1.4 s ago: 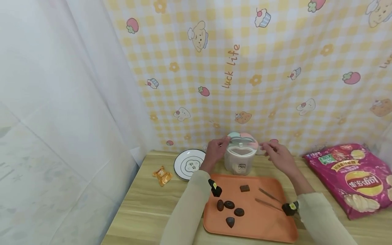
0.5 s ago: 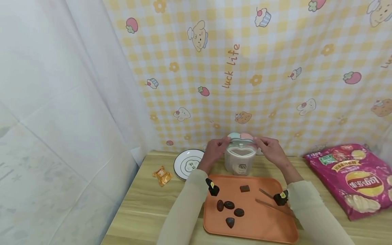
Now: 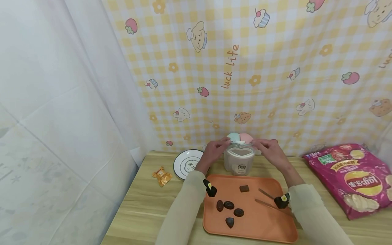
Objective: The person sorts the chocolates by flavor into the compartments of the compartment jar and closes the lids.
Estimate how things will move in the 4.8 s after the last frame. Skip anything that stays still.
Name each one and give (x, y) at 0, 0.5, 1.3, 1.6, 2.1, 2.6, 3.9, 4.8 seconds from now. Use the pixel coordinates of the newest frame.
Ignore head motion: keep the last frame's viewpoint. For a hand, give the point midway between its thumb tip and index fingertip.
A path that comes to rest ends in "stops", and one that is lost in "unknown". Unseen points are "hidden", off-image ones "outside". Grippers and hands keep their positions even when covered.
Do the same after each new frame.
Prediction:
left hand: (230, 143) (230, 147) (231, 148) (231, 148) (232, 149) (231, 153) stops
right hand: (250, 143) (250, 147) (249, 149) (249, 148) (243, 150) stops

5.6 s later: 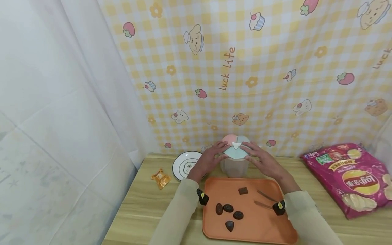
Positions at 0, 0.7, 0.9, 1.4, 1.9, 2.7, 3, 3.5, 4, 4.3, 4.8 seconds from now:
metal tongs: (272, 204) (272, 204) (272, 204) (272, 204) (272, 204) (272, 204) (272, 204) (284, 211) (283, 209) (277, 206) (268, 203)
left hand: (227, 152) (226, 147) (226, 146) (227, 143) stops
right hand: (241, 153) (243, 149) (244, 147) (245, 143) (247, 143) (282, 196) (288, 213) (288, 218) (288, 213) (279, 208) (268, 206)

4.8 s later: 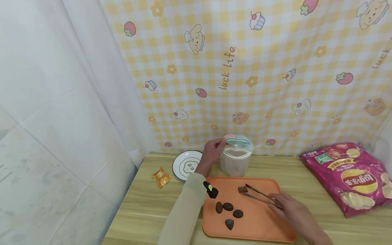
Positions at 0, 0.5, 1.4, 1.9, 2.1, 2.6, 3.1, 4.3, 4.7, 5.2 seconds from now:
metal tongs: (268, 199) (266, 194) (264, 194) (265, 194) (266, 190) (271, 163) (258, 156) (256, 160) (254, 169) (244, 194)
square brown chocolate: (243, 189) (242, 189) (242, 189) (241, 187) (242, 182) (246, 155) (235, 148) hidden hidden hidden
right hand: (267, 204) (266, 199) (265, 199) (266, 199) (269, 195) (275, 170) (261, 161) (259, 164) (260, 173) (247, 201)

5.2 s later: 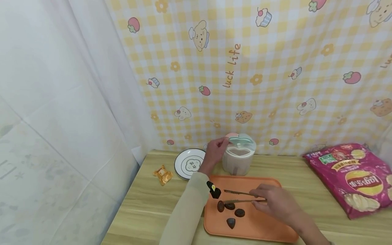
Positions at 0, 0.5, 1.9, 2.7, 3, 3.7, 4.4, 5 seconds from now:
metal tongs: (252, 197) (247, 204) (256, 194) (265, 167) (265, 159) (265, 162) stops
oval brown chocolate: (220, 206) (220, 206) (228, 193) (239, 158) (240, 149) (240, 151) (240, 150) hidden
right hand: (249, 200) (243, 207) (254, 197) (266, 170) (265, 163) stops

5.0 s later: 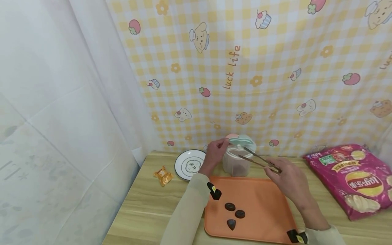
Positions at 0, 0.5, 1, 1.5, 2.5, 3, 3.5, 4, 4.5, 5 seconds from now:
metal tongs: (265, 163) (272, 169) (276, 194) (275, 203) (271, 205) stops
left hand: (228, 140) (228, 140) (228, 140) (228, 140) (228, 140) (228, 141) (228, 141) (229, 145) (230, 147) (231, 148)
right hand: (265, 166) (273, 173) (277, 199) (276, 211) (273, 196) (257, 150) (248, 142) (246, 147) (244, 150) (245, 151)

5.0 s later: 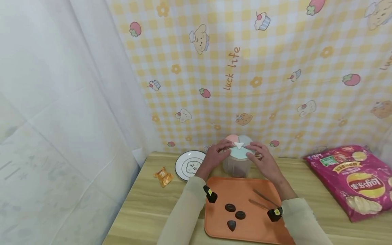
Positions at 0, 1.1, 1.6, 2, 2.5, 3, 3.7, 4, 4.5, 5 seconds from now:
right hand: (245, 152) (238, 157) (242, 155) (247, 154) (241, 157) (242, 156) (243, 155) (243, 155) (244, 151) (249, 144)

